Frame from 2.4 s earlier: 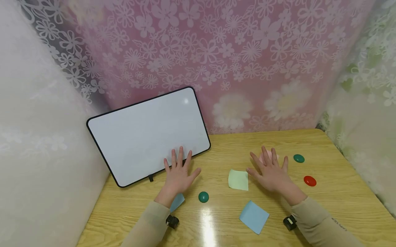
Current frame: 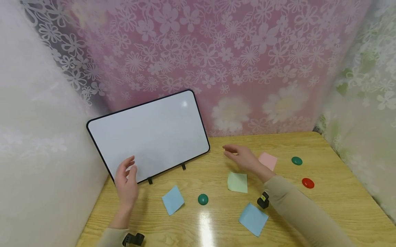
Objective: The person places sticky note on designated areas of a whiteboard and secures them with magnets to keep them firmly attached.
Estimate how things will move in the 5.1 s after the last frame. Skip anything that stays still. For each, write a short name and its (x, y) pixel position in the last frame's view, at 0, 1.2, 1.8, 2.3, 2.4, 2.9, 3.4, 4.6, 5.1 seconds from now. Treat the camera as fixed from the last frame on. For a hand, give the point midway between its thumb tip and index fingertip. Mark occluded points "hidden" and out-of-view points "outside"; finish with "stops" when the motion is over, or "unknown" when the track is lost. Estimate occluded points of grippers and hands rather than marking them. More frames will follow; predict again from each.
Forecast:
black-framed whiteboard: (150, 139) (151, 139) (151, 139) (154, 138) (156, 138) (164, 137) (171, 135) (179, 133) (179, 133)
left hand: (139, 161) (113, 169) (114, 170) (116, 167) (118, 166) (124, 162) (130, 157) (137, 153) (137, 152)
right hand: (227, 149) (209, 132) (210, 134) (213, 137) (215, 139) (222, 143) (228, 148) (234, 148) (234, 149)

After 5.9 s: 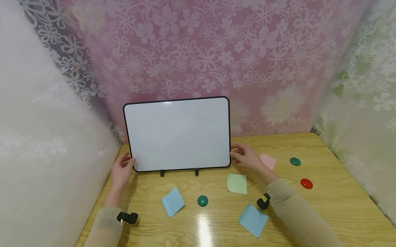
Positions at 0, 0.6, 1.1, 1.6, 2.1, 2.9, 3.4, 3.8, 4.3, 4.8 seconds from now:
left hand: (136, 155) (145, 164) (163, 176) (174, 186) (179, 193) (178, 196) stops
right hand: (234, 150) (248, 154) (259, 160) (276, 177) (288, 192) (290, 194) stops

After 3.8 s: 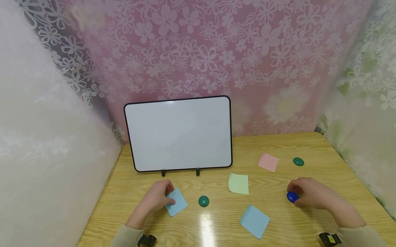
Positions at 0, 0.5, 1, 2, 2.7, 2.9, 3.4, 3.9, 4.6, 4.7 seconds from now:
light blue sticky note: (176, 202) (177, 203) (176, 202) (175, 200) (174, 193) (174, 190) (169, 181) (164, 171) (156, 157) (154, 156)
round blue magnet: (293, 197) (293, 197) (292, 198) (290, 194) (283, 189) (280, 188) (269, 184) (255, 173) (227, 159) (223, 160)
left hand: (179, 197) (178, 197) (177, 199) (175, 196) (174, 191) (174, 188) (170, 180) (165, 171) (156, 157) (154, 155)
right hand: (294, 197) (295, 197) (294, 198) (292, 196) (284, 191) (281, 190) (269, 186) (257, 175) (230, 161) (226, 161)

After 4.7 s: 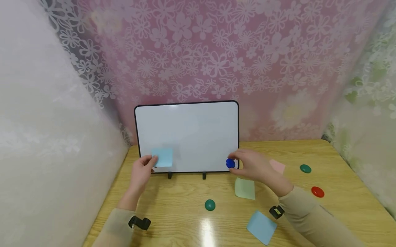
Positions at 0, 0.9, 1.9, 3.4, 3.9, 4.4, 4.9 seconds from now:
light blue sticky note: (162, 157) (159, 142) (157, 128) (152, 120) stops
round blue magnet: (230, 163) (197, 149) (169, 125) (155, 112) stops
left hand: (162, 157) (160, 142) (157, 127) (152, 119) stops
right hand: (233, 165) (200, 151) (174, 125) (159, 112) stops

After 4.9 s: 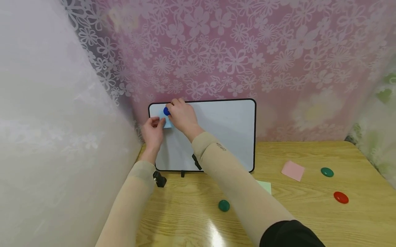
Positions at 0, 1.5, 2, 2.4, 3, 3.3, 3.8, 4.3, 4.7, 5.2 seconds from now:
left hand: (166, 118) (177, 130) (193, 146) (203, 159) (218, 177) (224, 183) (233, 194) (237, 204) stops
right hand: (172, 111) (199, 128) (216, 138) (229, 148) (250, 158) (259, 160) (272, 163) (286, 166) (294, 165) (302, 162)

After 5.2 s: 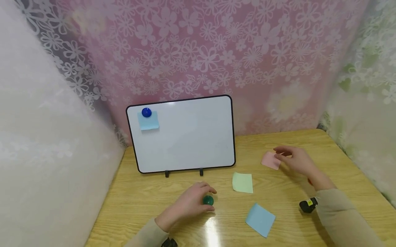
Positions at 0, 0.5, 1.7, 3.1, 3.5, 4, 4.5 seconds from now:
right hand: (278, 152) (277, 149) (269, 152) (274, 151) stops

